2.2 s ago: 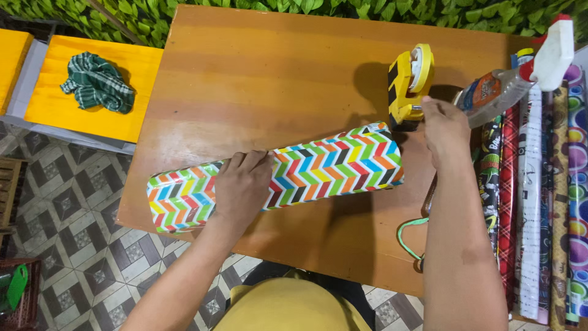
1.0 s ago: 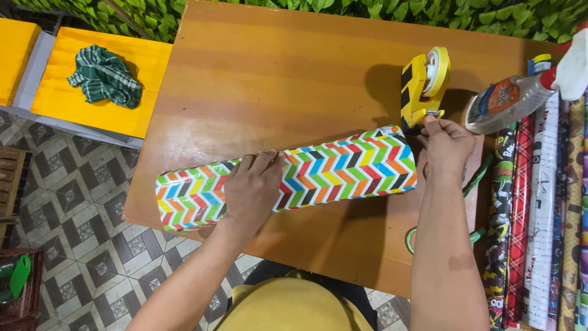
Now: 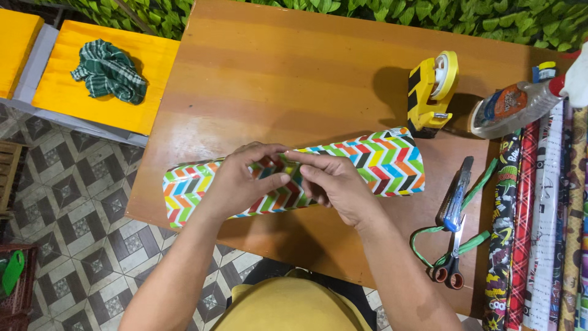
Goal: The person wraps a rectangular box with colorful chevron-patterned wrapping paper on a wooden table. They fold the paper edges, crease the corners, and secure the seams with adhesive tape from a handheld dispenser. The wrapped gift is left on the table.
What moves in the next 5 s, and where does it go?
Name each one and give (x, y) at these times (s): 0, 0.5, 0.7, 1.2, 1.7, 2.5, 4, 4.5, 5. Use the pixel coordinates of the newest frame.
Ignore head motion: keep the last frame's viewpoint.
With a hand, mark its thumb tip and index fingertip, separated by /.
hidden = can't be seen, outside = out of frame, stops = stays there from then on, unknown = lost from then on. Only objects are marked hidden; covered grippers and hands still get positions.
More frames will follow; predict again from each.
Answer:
left hand: (286, 178)/(285, 150) (282, 173)/(282, 174) (282, 172)/(283, 171) (275, 174)/(274, 143) (269, 190)/(272, 176) (272, 182)/(274, 166) (229, 193)/(220, 160) (229, 195)/(222, 171) (218, 181)/(215, 162)
right hand: (303, 169)/(289, 157) (314, 144)/(306, 124) (302, 156)/(306, 150) (306, 147)/(308, 148) (296, 153)/(298, 159) (293, 158)/(304, 159) (299, 154)/(298, 149) (263, 177)/(254, 159) (266, 177)/(251, 155)

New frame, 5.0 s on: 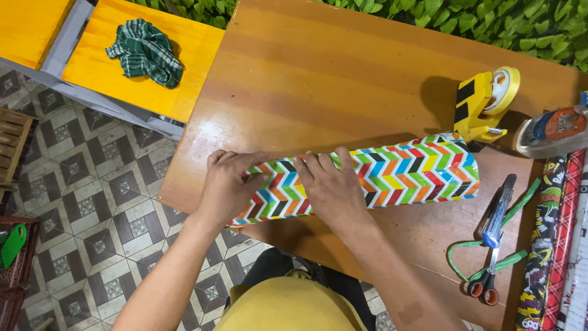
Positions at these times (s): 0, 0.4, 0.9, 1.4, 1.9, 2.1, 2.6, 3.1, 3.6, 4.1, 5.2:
box wrapped in colorful chevron paper: (349, 182) (347, 180) (357, 159) (361, 155) (365, 156) (365, 156) (368, 155) (372, 154) (375, 150) (376, 149) (353, 147)
left hand: (266, 178)/(265, 158) (260, 168)/(272, 158) (267, 160)/(270, 155) (276, 162)/(277, 161) (274, 170)/(271, 162) (275, 170)/(274, 165) (291, 178)/(287, 159) (293, 176)/(287, 162) (293, 176)/(287, 161) (293, 175)/(287, 161) (283, 175)/(279, 159)
right hand: (312, 178)/(299, 155) (321, 216)/(301, 163) (332, 204)/(304, 150) (306, 167)/(302, 147) (316, 161)/(304, 150) (315, 161)/(304, 150) (317, 164)/(306, 147) (508, 124)/(515, 121) (502, 113)/(496, 121) (491, 142)/(487, 147) (294, 153)/(293, 160)

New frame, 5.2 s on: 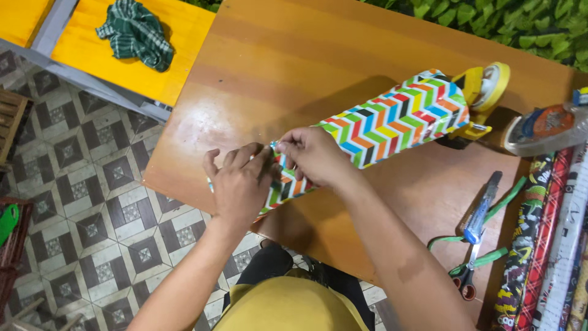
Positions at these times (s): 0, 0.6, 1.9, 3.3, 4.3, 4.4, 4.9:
box wrapped in colorful chevron paper: (342, 142) (329, 144) (329, 151) (310, 129) (308, 124) (310, 125) (295, 110)
left hand: (271, 167)/(267, 150) (264, 167)/(262, 152) (270, 167)/(265, 146) (274, 155)/(273, 137) (268, 166)/(268, 124) (270, 170)/(263, 127) (279, 174)/(250, 126)
right hand: (282, 145)/(281, 153) (275, 144)/(277, 153) (277, 159)/(276, 143) (320, 148)/(344, 124) (334, 163)/(342, 153) (316, 174)/(323, 161) (320, 168)/(313, 149)

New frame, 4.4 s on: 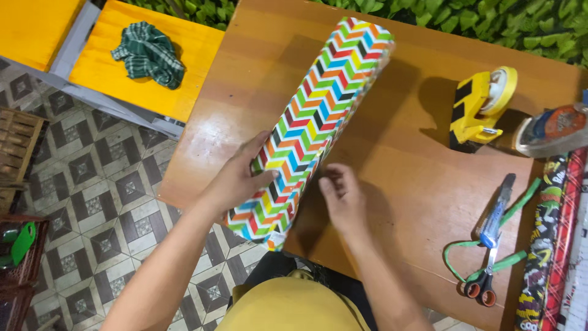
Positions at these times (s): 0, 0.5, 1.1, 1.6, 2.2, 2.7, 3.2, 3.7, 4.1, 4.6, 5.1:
box wrapped in colorful chevron paper: (311, 131) (296, 117) (295, 116) (291, 119) (299, 115) (297, 113) (297, 110) (299, 105) (303, 104) (304, 92) (299, 88)
left hand: (274, 176)/(266, 134) (283, 180)/(253, 134) (293, 179)/(300, 154) (261, 157)/(247, 111) (290, 184)/(262, 140) (259, 185)/(279, 174) (278, 180)/(279, 154) (281, 181)/(271, 144) (286, 194)/(261, 145) (260, 203)/(263, 167) (260, 196)/(256, 200)
right hand: (320, 179)/(327, 165) (323, 172)/(315, 154) (322, 181)/(335, 145) (333, 169)/(335, 149) (323, 185)/(325, 174) (334, 184)/(314, 180) (311, 185)/(324, 156) (301, 181)/(330, 186) (307, 187)/(336, 172) (284, 169)/(271, 135) (270, 165)/(260, 133)

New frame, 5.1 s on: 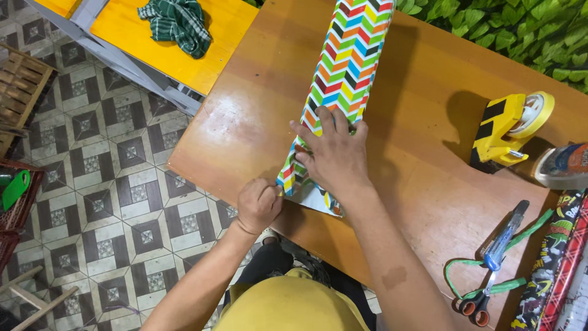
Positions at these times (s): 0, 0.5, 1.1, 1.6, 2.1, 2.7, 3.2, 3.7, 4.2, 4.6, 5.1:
left hand: (281, 188)/(277, 191) (297, 165)/(296, 161) (292, 187)/(282, 151) (287, 193)/(272, 163) (268, 188)/(286, 170) (298, 171)/(290, 160) (288, 176)/(276, 176) (292, 166)/(279, 170) (289, 165)/(282, 161) (305, 159)/(317, 121) (316, 158)/(351, 128)
right hand: (298, 158)/(296, 124) (304, 153)/(299, 123) (308, 163)/(303, 119) (309, 164)/(303, 117) (304, 167)/(299, 118) (312, 145)/(304, 118) (312, 143)/(306, 119) (312, 140)/(308, 121) (313, 144)/(308, 121) (308, 170)/(314, 134) (303, 204)/(353, 174)

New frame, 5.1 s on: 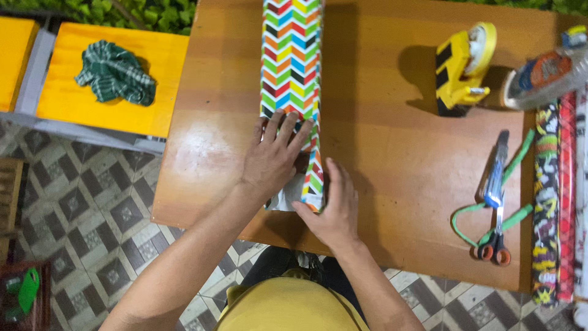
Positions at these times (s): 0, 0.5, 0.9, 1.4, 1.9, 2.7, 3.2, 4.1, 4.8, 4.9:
box wrapped in colorful chevron paper: (290, 83) (295, 79) (293, 80) (297, 79) (286, 78) (274, 77) (278, 78) (281, 72) (279, 77) (278, 77)
left hand: (291, 156)/(311, 116) (295, 148)/(315, 112) (300, 141)/(315, 112) (302, 140)/(321, 112) (301, 143)/(322, 107) (310, 130)/(319, 104) (307, 135)/(321, 106) (314, 142)/(322, 110) (311, 148)/(329, 113) (312, 149)/(327, 112)
right hand: (295, 204)/(331, 158) (327, 193)/(337, 169) (327, 187)/(340, 180) (298, 223)/(312, 202) (320, 185)/(326, 172) (292, 189)/(293, 182) (309, 188)/(321, 170) (342, 171)/(336, 152) (328, 179)/(335, 153) (333, 170)/(345, 148)

